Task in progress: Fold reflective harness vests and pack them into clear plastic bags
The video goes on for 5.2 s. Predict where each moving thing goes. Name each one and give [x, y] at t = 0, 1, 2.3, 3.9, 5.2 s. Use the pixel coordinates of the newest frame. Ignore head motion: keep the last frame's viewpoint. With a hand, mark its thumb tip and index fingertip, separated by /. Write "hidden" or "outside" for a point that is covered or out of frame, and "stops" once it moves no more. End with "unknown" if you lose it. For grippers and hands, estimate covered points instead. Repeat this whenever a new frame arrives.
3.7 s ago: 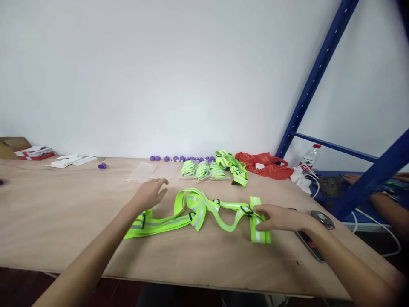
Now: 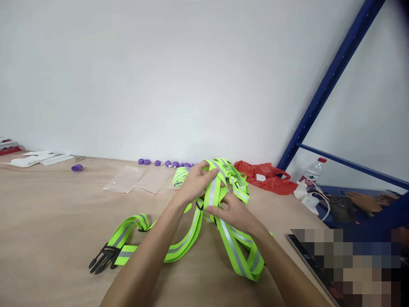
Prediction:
neon green reflective harness vest: [208, 213] [220, 219] [216, 217] [181, 192] [216, 220]
left hand: [224, 169]/[219, 171] [215, 188]/[223, 183] [203, 181]/[209, 188] unknown
right hand: [205, 208]/[204, 203] [230, 172]/[227, 177] [234, 173]/[226, 181] [161, 244]/[170, 216] [236, 170]/[232, 172]

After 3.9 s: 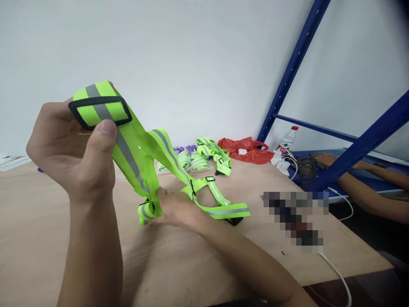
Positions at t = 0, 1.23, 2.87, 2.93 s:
neon green reflective harness vest: [163, 175] [186, 192] [166, 207] [167, 212]
right hand: [149, 223]/[155, 198] [201, 141]/[200, 144] [199, 184]/[197, 180] [204, 174]/[201, 172]

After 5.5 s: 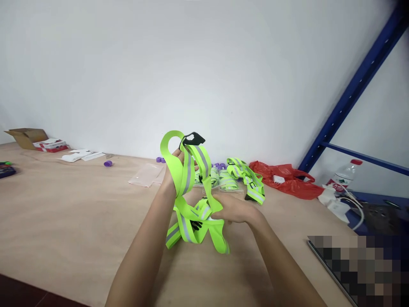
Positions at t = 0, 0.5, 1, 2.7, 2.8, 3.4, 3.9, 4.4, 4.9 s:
neon green reflective harness vest: [193, 200] [195, 203] [187, 194] [172, 183] [179, 191] [215, 203] [218, 213] [209, 221] [220, 214]
left hand: [194, 149]/[191, 149] [162, 140]/[164, 142] [125, 139]/[133, 123] unknown
right hand: [212, 215]/[204, 207] [230, 186]/[225, 181] [227, 191]/[229, 196] [216, 228]/[217, 219] [230, 216]/[223, 214] [269, 168]/[266, 167] [246, 188]/[249, 183] [213, 231]/[215, 223] [183, 259]/[173, 233]

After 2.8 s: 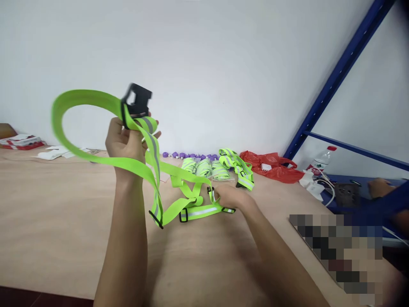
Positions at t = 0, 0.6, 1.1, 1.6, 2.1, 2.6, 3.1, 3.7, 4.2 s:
neon green reflective harness vest: [173, 183] [209, 192] [211, 202] [203, 209] [213, 202] [215, 203] [215, 208] [217, 190] [226, 204]
left hand: [146, 118]/[141, 117] [169, 171]/[169, 167] [180, 161]/[177, 153] [193, 165]/[191, 165] [197, 164]/[192, 169] [192, 166]/[189, 168] [198, 170]/[196, 172] [205, 159]/[205, 163] [210, 153]/[202, 175]
right hand: [222, 203]/[216, 202] [258, 156]/[255, 156] [237, 176]/[240, 172] [207, 218]/[209, 211] [180, 246]/[169, 224] [199, 250]/[197, 231] [212, 269]/[204, 246] [215, 164]/[216, 172] [234, 144]/[233, 160]

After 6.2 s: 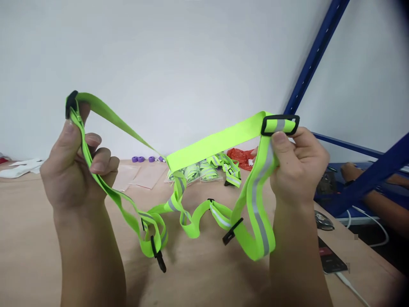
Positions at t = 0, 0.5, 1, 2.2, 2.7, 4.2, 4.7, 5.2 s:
neon green reflective harness vest: [182, 188] [193, 220] [189, 208] [193, 214] [192, 217] [188, 220] stops
left hand: [72, 123]/[83, 104] [89, 129]/[100, 115] [165, 168]/[160, 163] [211, 195]/[215, 186] [214, 198]/[224, 182] [219, 181]/[221, 176] [213, 176]/[209, 168] [203, 173]/[199, 169]
right hand: [271, 131]/[269, 134] [293, 133]/[278, 136] [220, 165]/[221, 163] [221, 196]/[219, 191] [225, 193]/[222, 187] [225, 193]/[218, 191] [215, 207]/[212, 191] [212, 207]/[208, 204]

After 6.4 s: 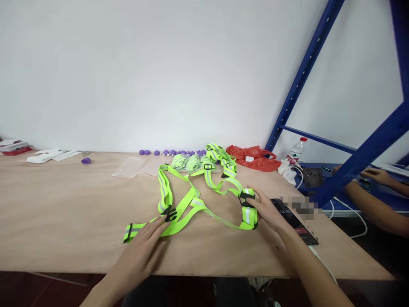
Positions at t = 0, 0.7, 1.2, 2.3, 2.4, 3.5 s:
neon green reflective harness vest: [195, 200] [187, 206] [189, 206] [188, 199] stops
left hand: [164, 241]/[172, 223] [144, 251]/[153, 237] [138, 250]/[147, 236] [199, 254]/[202, 232] [199, 253]/[203, 232] [188, 209]/[189, 212]
right hand: [245, 199]/[245, 187] [237, 233]/[231, 221] [237, 249]/[232, 227] [193, 189]/[195, 197] [194, 187]/[195, 194] [195, 188]/[193, 189]

